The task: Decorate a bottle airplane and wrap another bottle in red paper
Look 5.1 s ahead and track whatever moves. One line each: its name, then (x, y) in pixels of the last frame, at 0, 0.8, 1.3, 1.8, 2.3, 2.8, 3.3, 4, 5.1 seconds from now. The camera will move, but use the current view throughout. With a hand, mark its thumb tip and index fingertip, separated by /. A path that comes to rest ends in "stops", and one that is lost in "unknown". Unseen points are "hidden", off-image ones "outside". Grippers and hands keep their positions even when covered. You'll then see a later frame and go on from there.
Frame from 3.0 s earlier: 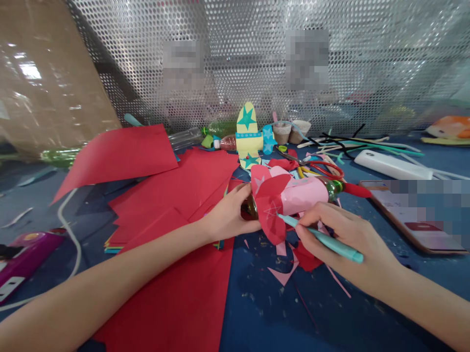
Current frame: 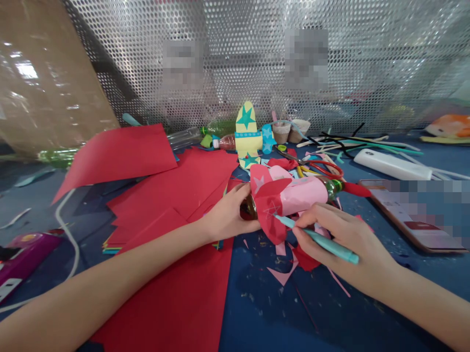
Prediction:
teal marker pen: (319, 240) (322, 239) (317, 234) (315, 231) (317, 229) (318, 231) stops
right hand: (302, 228)/(304, 238) (303, 225)/(304, 238) (300, 227)/(298, 229) (300, 226)/(299, 228) (298, 224)/(300, 227) (298, 224)/(301, 228) (299, 225)/(300, 229) stops

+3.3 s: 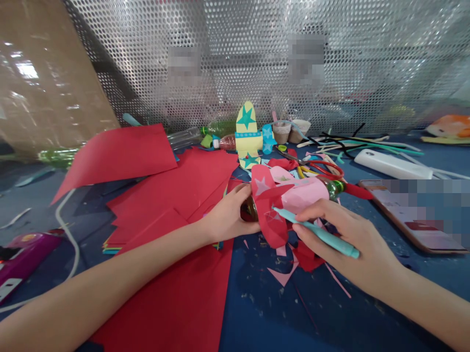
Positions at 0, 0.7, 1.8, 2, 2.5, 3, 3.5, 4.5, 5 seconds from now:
teal marker pen: (317, 232) (316, 234) (317, 235) (320, 232) (319, 229) (319, 229) (318, 229) (320, 232) (330, 234)
right hand: (299, 226)/(300, 230) (299, 228)/(301, 234) (300, 227)/(302, 233) (301, 225)/(303, 231) (300, 224)/(302, 229) (299, 225)/(303, 229) (300, 224)/(304, 229) (302, 226)/(304, 232) (311, 222)/(316, 232)

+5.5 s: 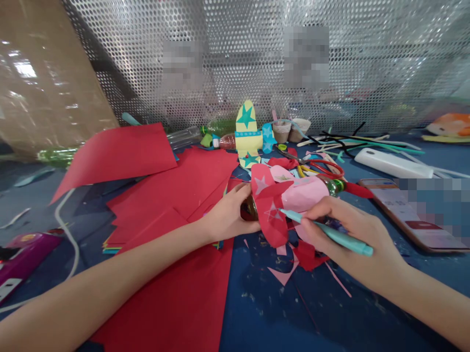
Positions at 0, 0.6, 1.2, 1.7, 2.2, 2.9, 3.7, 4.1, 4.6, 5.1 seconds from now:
teal marker pen: (326, 231) (324, 232) (324, 232) (327, 230) (326, 231) (325, 232) (314, 238) (312, 237) stops
right hand: (306, 221)/(312, 230) (304, 224)/(310, 231) (304, 223)/(308, 231) (306, 221)/(313, 230) (305, 221)/(313, 230) (306, 222)/(311, 230) (298, 232)/(294, 233) stops

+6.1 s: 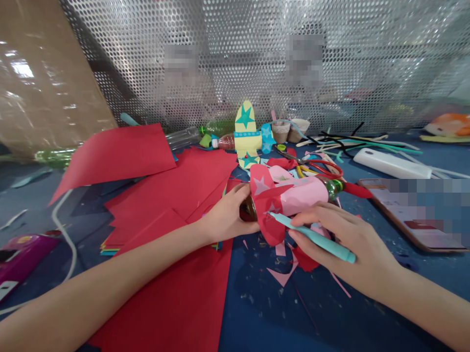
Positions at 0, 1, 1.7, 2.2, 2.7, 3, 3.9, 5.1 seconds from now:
teal marker pen: (313, 237) (312, 237) (310, 275) (324, 282) (309, 296) (303, 302) (302, 248) (305, 245)
left hand: (267, 224)/(269, 194) (266, 223)/(268, 197) (263, 225)/(268, 189) (262, 224)/(268, 192) (262, 221)/(265, 190) (259, 218)/(262, 188) (263, 221)/(264, 186) (263, 221)/(264, 189)
right hand: (298, 230)/(295, 233) (299, 232)/(293, 233) (295, 265)/(290, 270) (310, 268)/(301, 280) unknown

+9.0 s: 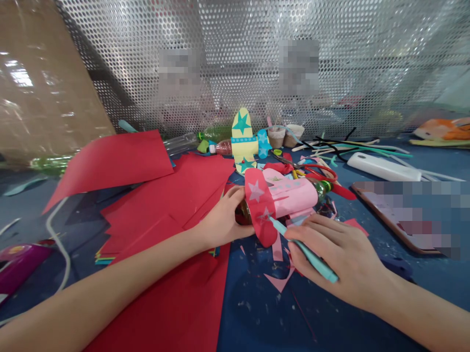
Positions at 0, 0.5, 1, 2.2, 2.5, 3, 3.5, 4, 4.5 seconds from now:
teal marker pen: (303, 249) (303, 249) (302, 248) (312, 294) (312, 290) (312, 284) (312, 279) (306, 261) (302, 259)
right hand: (296, 244)/(288, 242) (295, 243)/(287, 242) (294, 243)/(286, 242) (324, 305)/(334, 322) unknown

